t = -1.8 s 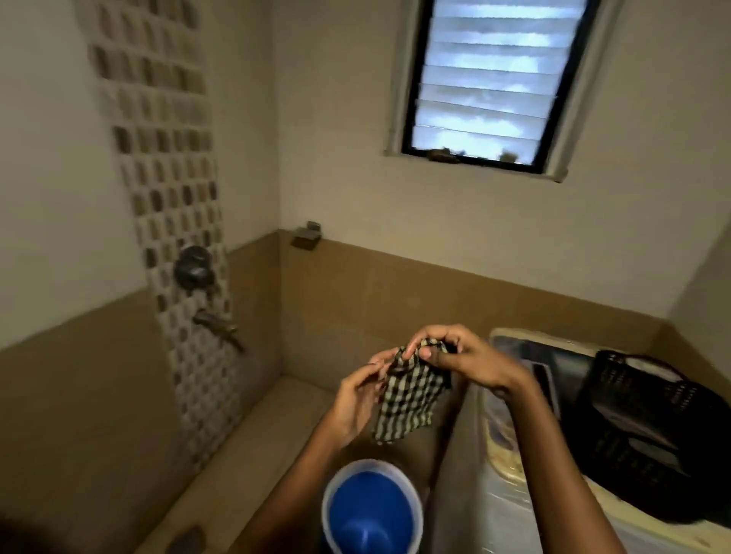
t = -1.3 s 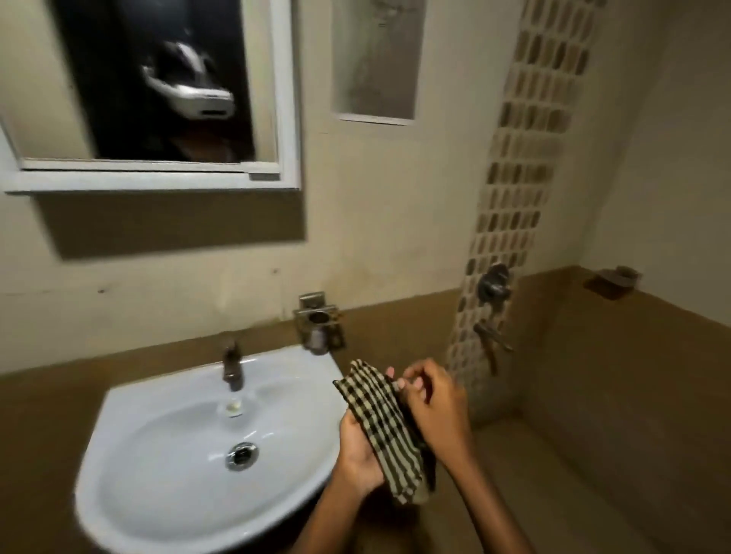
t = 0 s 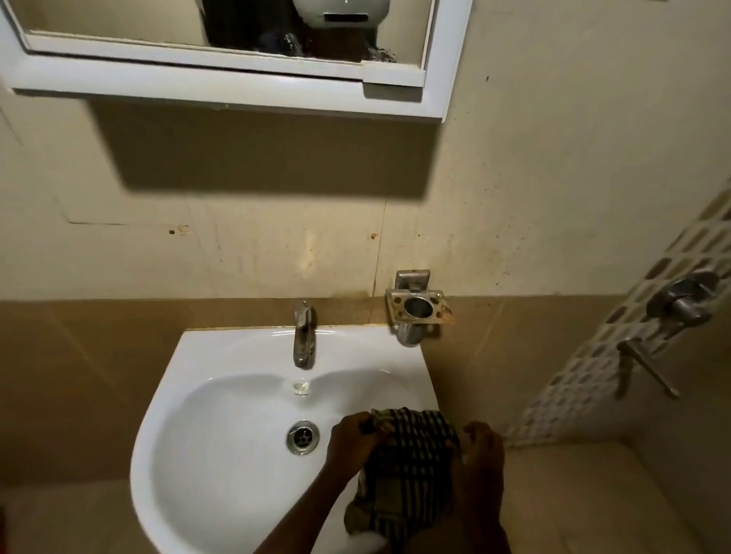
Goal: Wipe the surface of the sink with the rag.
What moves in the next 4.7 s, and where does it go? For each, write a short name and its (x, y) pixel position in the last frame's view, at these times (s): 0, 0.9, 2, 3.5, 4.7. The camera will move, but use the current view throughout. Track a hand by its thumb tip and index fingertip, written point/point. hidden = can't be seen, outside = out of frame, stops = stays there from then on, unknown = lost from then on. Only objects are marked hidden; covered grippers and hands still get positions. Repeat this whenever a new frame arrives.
green and black checkered rag: (405, 471) (360, 364) (258, 355) (411, 440) (238, 447)
left hand: (387, 428)/(384, 431) (295, 387)/(302, 378) (119, 447)/(129, 427) (148, 439)/(145, 407) (156, 415)/(151, 403)
right hand: (453, 443)/(463, 435) (366, 343)/(380, 333) (258, 343)/(273, 332) (411, 438)/(406, 419) (223, 432)/(248, 399)

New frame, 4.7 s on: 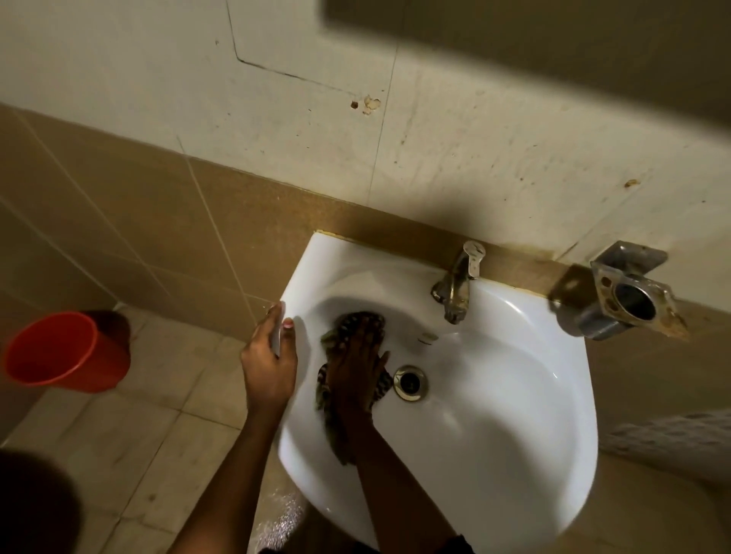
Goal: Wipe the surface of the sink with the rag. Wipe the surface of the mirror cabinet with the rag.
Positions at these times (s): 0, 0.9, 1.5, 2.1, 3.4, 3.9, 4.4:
green and black checkered rag: (346, 371) (477, 365) (420, 376) (331, 404) (513, 430) (485, 418) (726, 453)
left hand: (289, 323)/(283, 306) (297, 322)/(283, 306) (293, 320)/(283, 306) (295, 320)/(283, 307) (552, 382)/(542, 376) (551, 359)/(594, 362) (588, 256)/(579, 238)
right hand: (334, 351)/(364, 326) (451, 377)/(434, 370) (404, 389)/(388, 359) (308, 395)/(313, 362) (483, 470)/(542, 373) (509, 436)/(526, 403) unknown

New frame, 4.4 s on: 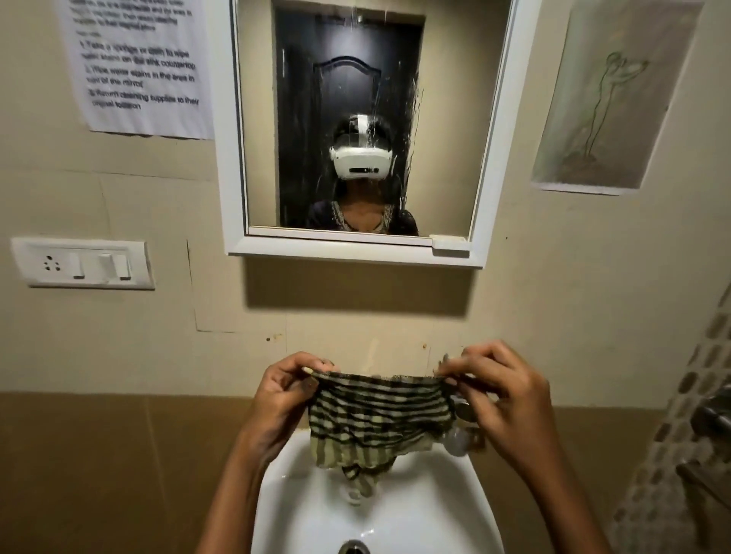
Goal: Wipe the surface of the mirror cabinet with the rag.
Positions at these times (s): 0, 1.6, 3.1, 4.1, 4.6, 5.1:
green and black checkered rag: (375, 423) (496, 115) outside outside (501, 126) (262, 114)
left hand: (328, 378)/(325, 374) (365, 85)/(365, 76) outside (184, 44)/(196, 36) (211, 72)/(204, 60) (143, 83)/(197, 97)
right hand: (450, 378)/(435, 370) (502, 91)/(530, 42) outside (207, 31)/outside (464, 111)/(503, 76) (210, 127)/(202, 68)

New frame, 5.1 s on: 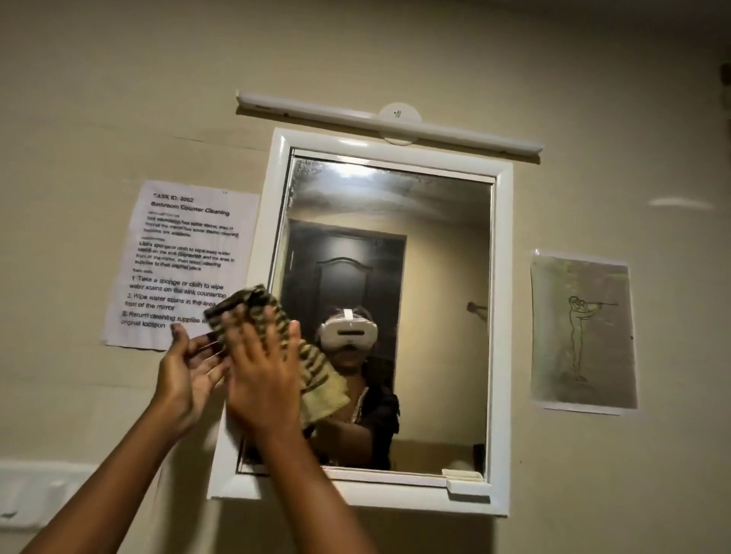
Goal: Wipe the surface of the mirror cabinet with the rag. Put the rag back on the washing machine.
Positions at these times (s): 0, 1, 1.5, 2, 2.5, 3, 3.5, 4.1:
green and black checkered rag: (280, 348) (349, 389) (358, 436) (493, 398) (506, 517) (300, 538) outside outside
left hand: (178, 324)/(223, 333) (208, 338)/(233, 349) (245, 370)/(228, 359) (245, 372)/(228, 363) (244, 372)/(228, 364) (242, 370)/(228, 365) (239, 375)/(227, 369) outside
right hand: (229, 360)/(235, 314) (300, 377)/(323, 338) (328, 467)/(333, 417) (464, 403)/(484, 364) (483, 540)/(502, 494) outside/(275, 515) outside/(349, 550) outside

